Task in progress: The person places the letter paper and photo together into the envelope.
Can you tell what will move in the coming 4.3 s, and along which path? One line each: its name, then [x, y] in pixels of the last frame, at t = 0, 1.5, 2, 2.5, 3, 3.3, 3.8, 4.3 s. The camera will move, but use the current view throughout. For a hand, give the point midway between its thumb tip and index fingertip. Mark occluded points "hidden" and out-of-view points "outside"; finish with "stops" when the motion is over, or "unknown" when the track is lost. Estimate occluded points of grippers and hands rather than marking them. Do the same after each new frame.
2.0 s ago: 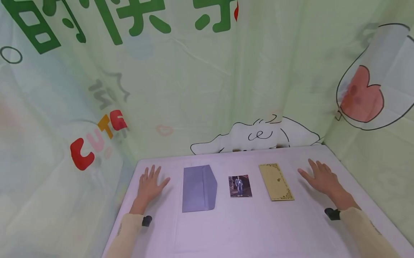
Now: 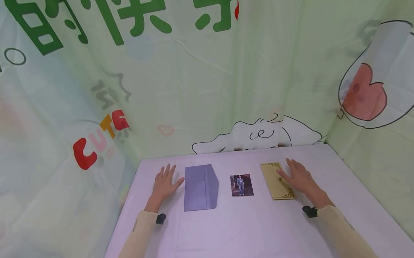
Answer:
left hand: [189, 172] [200, 175] [203, 176] [205, 178] [213, 181] stops
right hand: [292, 164] [262, 166] [252, 170] [238, 174] [220, 183] [220, 187] stops

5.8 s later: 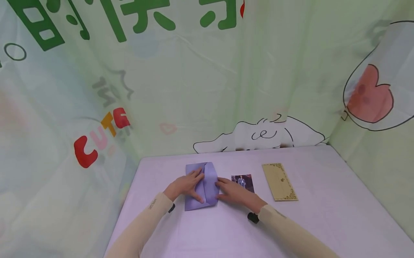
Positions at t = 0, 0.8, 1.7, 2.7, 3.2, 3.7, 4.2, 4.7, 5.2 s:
small photo of a person: [243, 185] [243, 185] [243, 187] [247, 183] [242, 182] [234, 183] [226, 185] [219, 186] [214, 187]
right hand: [226, 189] [239, 187] [259, 180] [265, 174] [259, 171] [251, 172] [242, 174] [235, 174] [230, 175]

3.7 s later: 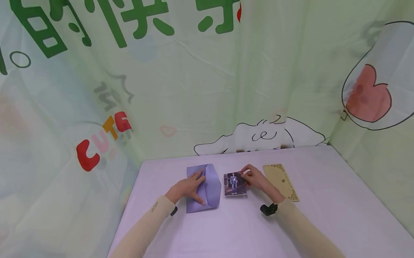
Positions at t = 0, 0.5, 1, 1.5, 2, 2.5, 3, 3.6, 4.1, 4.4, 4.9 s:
small photo of a person: [235, 184] [226, 186] [220, 187] [215, 188] [211, 188] [209, 189] [207, 192] hidden hidden hidden hidden
right hand: [251, 173] [242, 176] [236, 175] [230, 176] [225, 177] [219, 179] [216, 180] [214, 181] [218, 181] [224, 182] [238, 183]

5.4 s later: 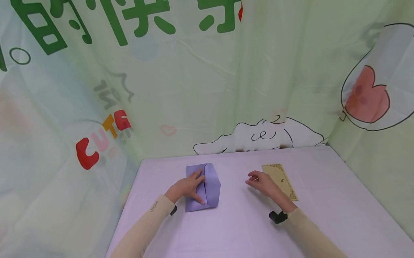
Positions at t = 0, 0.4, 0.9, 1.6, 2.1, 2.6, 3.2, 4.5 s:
tan decorated letter paper: [280, 182] [280, 182] [280, 182] [279, 182] [279, 182] [281, 182] [274, 181] [251, 184]
right hand: [257, 178] [274, 176] [291, 181] [290, 182] [296, 179] [299, 179] [292, 178] [268, 179]

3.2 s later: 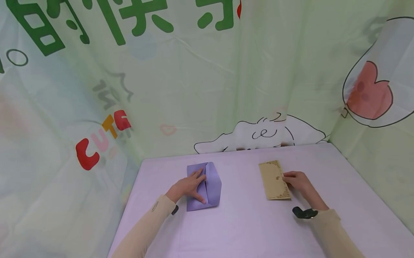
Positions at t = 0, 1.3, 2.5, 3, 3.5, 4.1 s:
tan decorated letter paper: [275, 180] [252, 182] [226, 184] [222, 181] [215, 182] [210, 182]
right hand: [293, 176] [269, 178] [243, 179] [237, 175] [230, 178] [222, 179]

